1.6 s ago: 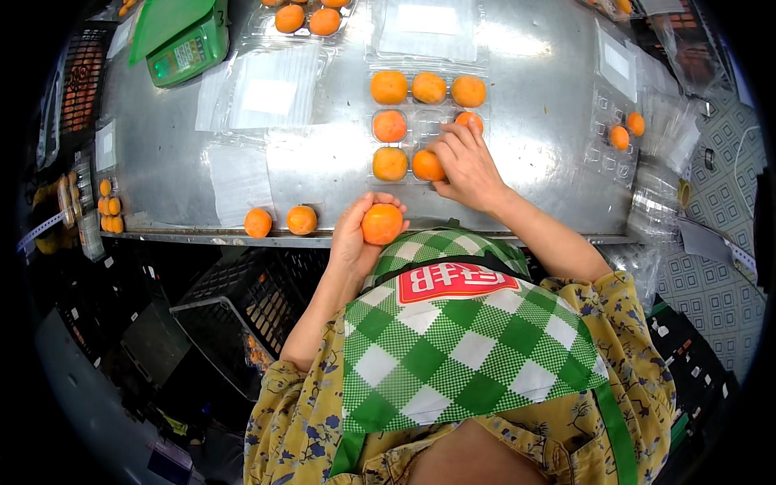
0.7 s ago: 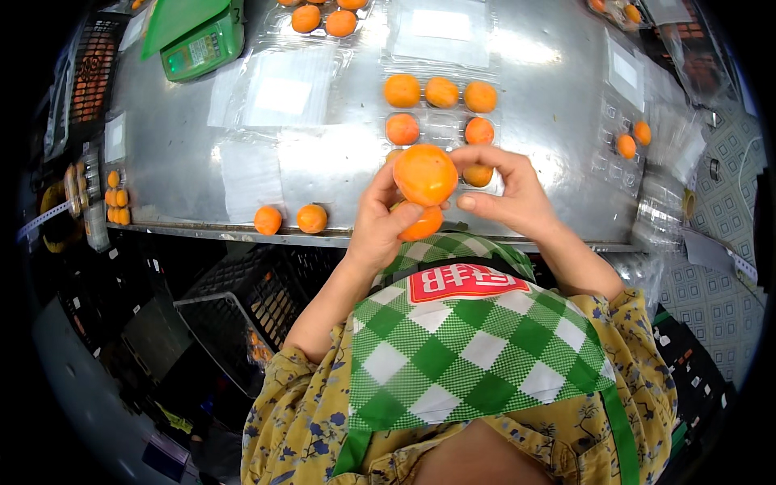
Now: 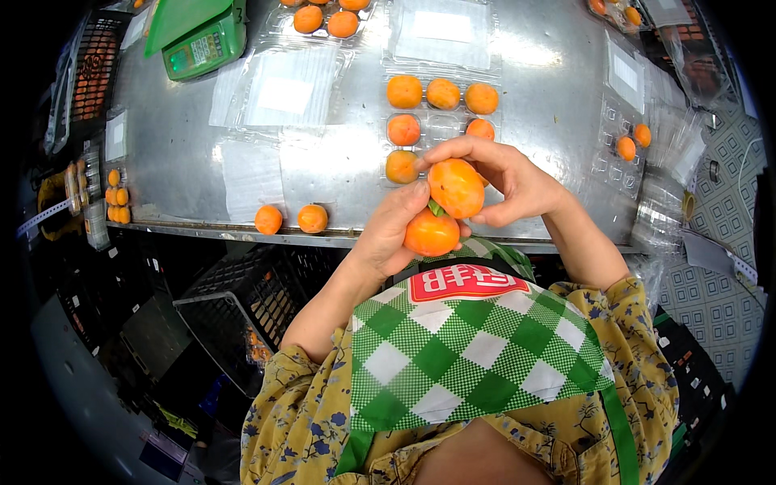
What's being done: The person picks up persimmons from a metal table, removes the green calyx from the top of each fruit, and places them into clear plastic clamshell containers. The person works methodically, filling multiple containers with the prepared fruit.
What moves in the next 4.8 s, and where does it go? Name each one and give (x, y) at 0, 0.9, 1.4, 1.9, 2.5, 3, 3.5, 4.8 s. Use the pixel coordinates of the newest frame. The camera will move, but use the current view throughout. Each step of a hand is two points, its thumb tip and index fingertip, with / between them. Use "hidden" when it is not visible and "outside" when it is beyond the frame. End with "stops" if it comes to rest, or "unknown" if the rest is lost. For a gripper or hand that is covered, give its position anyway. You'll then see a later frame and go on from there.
deep orange persimmon: (432, 233) (435, 220) (434, 217) (433, 217) (439, 228) (431, 236) (437, 233) (434, 209)
orange persimmon with dark spot: (456, 189) (447, 170) (443, 167) (442, 167) (452, 181) (439, 187) (479, 171) (461, 179)
left hand: (415, 179)/(456, 183) (434, 178)/(444, 163) (440, 180)/(437, 157) (437, 179)/(438, 158) (440, 183)/(459, 171) (393, 168)/(464, 186) (425, 175)/(468, 195) (473, 205)/(451, 167)
right hand: (473, 225)/(428, 158) (470, 153)/(444, 129) (461, 182)/(440, 141) (463, 185)/(439, 137) (466, 213)/(440, 151) (459, 226)/(433, 151) (501, 204)/(462, 134) (478, 193)/(445, 147)

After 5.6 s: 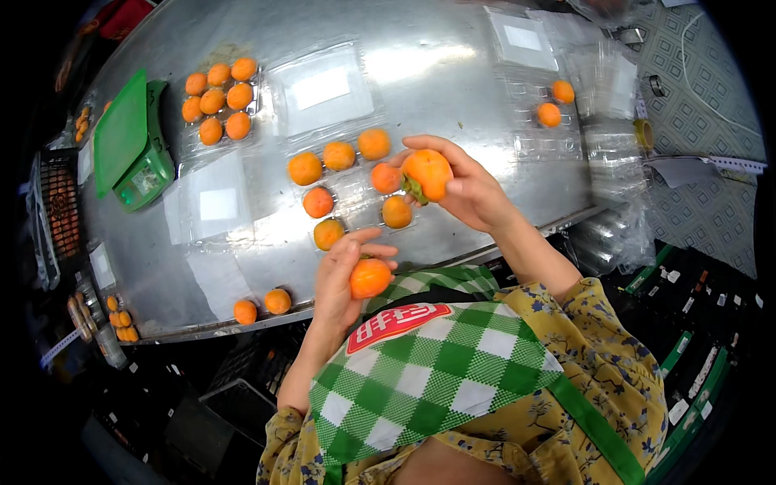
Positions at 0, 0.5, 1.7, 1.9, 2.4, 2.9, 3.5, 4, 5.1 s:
deep orange persimmon: (370, 278) (385, 279) (329, 278) (319, 284) (328, 286) (328, 285) (330, 283) (345, 271) (357, 278)
orange persimmon with dark spot: (426, 176) (429, 205) hidden hidden hidden hidden hidden hidden hidden
reddish blemished persimmon: (386, 177) (386, 177) (386, 177) (386, 177) (383, 179) (380, 181) (382, 181) (368, 215) (340, 244)
left hand: (351, 241)/(376, 232) (378, 244)/(396, 232) (298, 248)/(326, 240) (287, 256)/(314, 247) (298, 257)/(323, 249) (300, 258)/(323, 250) (309, 255)/(326, 246) (364, 260)/(339, 210) (328, 244)/(360, 222)
right hand: (452, 182)/(406, 144) (458, 222)/(402, 185) outside (426, 168)/(418, 142) (390, 189)/(395, 166) (382, 188)/(388, 163) (382, 187)/(386, 163) (374, 175)/(355, 188) (364, 259)/(327, 215)

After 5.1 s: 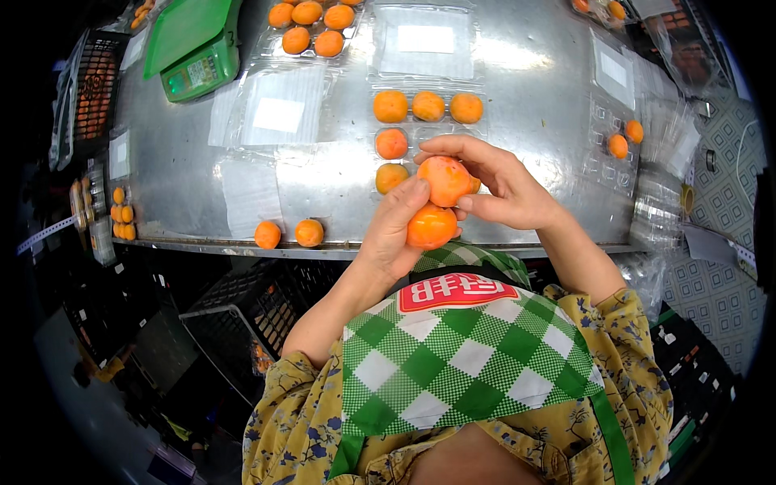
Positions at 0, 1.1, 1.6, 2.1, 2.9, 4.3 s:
deep orange persimmon: (432, 227) (406, 226) (369, 234) (359, 234) (372, 219) (407, 236)
reddish blemished persimmon: (445, 181) (659, 33) hidden hidden hidden hidden
pinkish orange persimmon: (392, 143) (392, 143) (392, 143) (395, 151) (401, 168) (418, 200)
left hand: (420, 180)/(447, 173) (379, 184)/(417, 184) (342, 198)/(372, 193) (334, 202)/(360, 195) (388, 202)/(370, 160) (388, 198)/(419, 188)
right hand: (458, 206)/(429, 150) (664, 24)/(646, 12) (460, 116)/(450, 87) (388, 152)/(386, 146) (399, 137)/(386, 149) (452, 227)/(415, 155)

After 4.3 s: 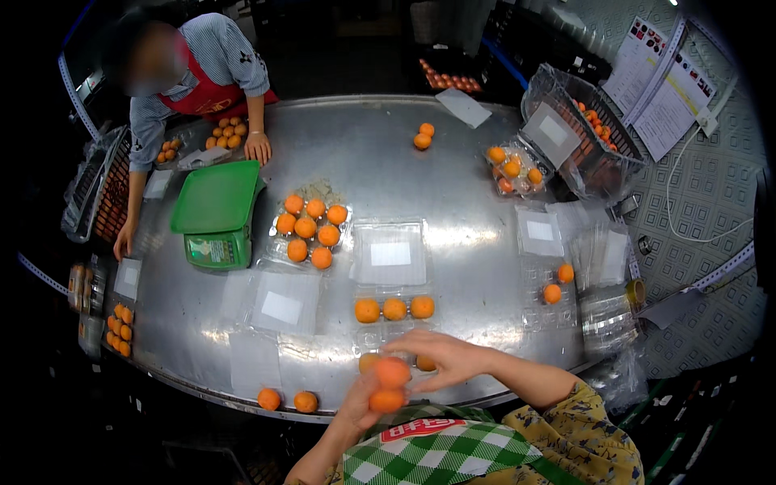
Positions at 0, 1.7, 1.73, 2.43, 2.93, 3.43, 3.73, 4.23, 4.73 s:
deep orange persimmon: (387, 399) (402, 381) (403, 382) (418, 382) (419, 379) (401, 366) (408, 369) stops
pinkish orange persimmon: (392, 372) (398, 349) (399, 350) (421, 348) (427, 346) (436, 342) (431, 344) (426, 355) (427, 353)
left hand: (371, 374)/(392, 367) (363, 352)/(409, 342) (364, 352)/(410, 341) (381, 336)/(431, 347) (392, 334)/(433, 342) (425, 364)/(411, 332) (437, 369)/(415, 331) (429, 369)/(411, 338) (423, 364)/(413, 340)
right hand: (416, 386)/(387, 344) (394, 351)/(389, 326) (394, 351)/(389, 327) (447, 328)/(423, 308) (441, 369)/(411, 330) (443, 319)/(423, 343) (433, 329)/(423, 343) (440, 349)/(420, 333) (436, 364)/(415, 339)

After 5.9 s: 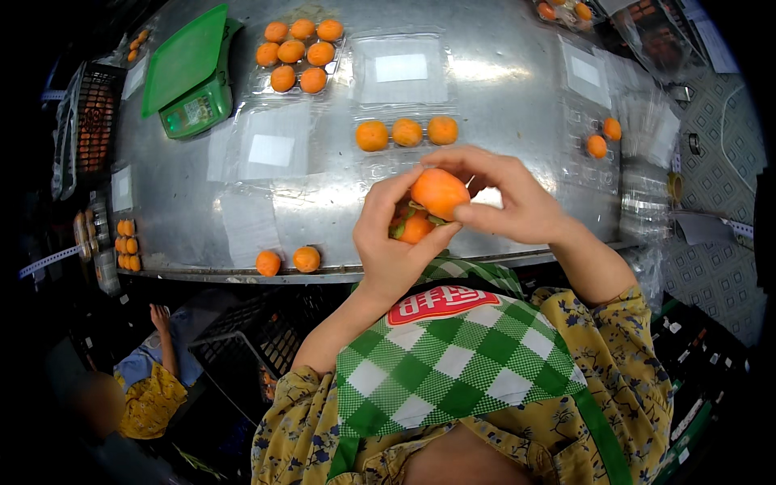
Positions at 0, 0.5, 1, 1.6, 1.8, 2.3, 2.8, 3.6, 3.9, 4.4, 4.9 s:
deep orange persimmon: (413, 227) (431, 245) (434, 244) (431, 246) (430, 247) (435, 244) (439, 243) (429, 240) (432, 240) (420, 246) (421, 245)
pinkish orange persimmon: (440, 194) (452, 194) (453, 187) (448, 193) (449, 195) (451, 192) (459, 195) (444, 196) (448, 191) (533, 135) (547, 160)
left hand: (452, 224)/(418, 170) (430, 205)/(445, 188) (423, 190)/(454, 192) (426, 197)/(447, 201) (425, 198)/(447, 198) (430, 202)/(445, 193) (440, 204)/(454, 187) (425, 203)/(438, 182) (427, 194)/(440, 178) (408, 201)/(431, 194) (413, 203)/(431, 196)
right hand: (455, 220)/(431, 162) (457, 227)/(438, 167) (466, 212)/(435, 164) (458, 215)/(431, 169) (460, 216)/(432, 169) (465, 216)/(436, 164) (479, 221)/(437, 167) (458, 227)/(424, 169) (459, 221)/(432, 159) (555, 165)/(517, 100) (565, 182)/(529, 132)

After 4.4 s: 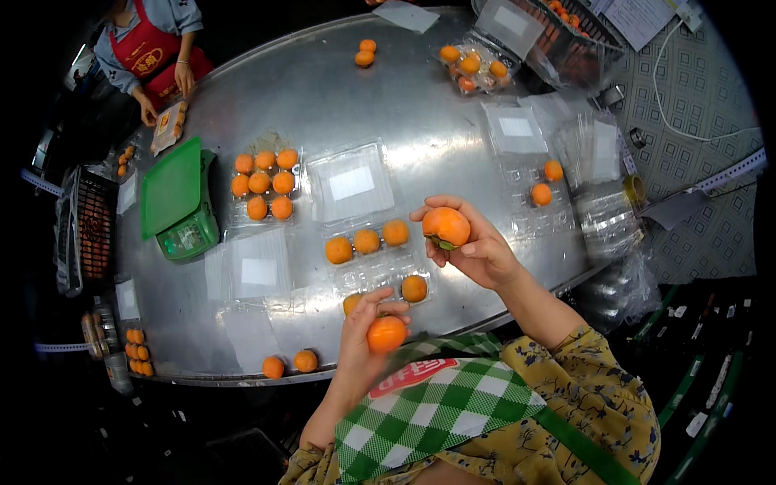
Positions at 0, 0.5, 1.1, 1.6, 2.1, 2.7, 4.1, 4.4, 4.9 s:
deep orange persimmon: (387, 335) (387, 334) (378, 333) (397, 293) (397, 293) (410, 277) (420, 280) (416, 284) (408, 284)
pinkish orange persimmon: (445, 228) (454, 247) (492, 176) hidden hidden hidden hidden hidden hidden
left hand: (368, 303)/(388, 292) (371, 304)/(389, 294) (353, 302)/(378, 296) (348, 270)/(400, 261) (350, 277)/(405, 268) (422, 306)/(385, 268) (394, 293)/(393, 265) stops
right hand: (466, 247)/(429, 202) (470, 261)/(438, 229) (499, 166)/(483, 160) (533, 51)/(516, 51) (413, 316)/(383, 266) (424, 279)/(395, 264) (420, 300)/(419, 259) (417, 299)/(414, 262) (419, 297)/(408, 262)

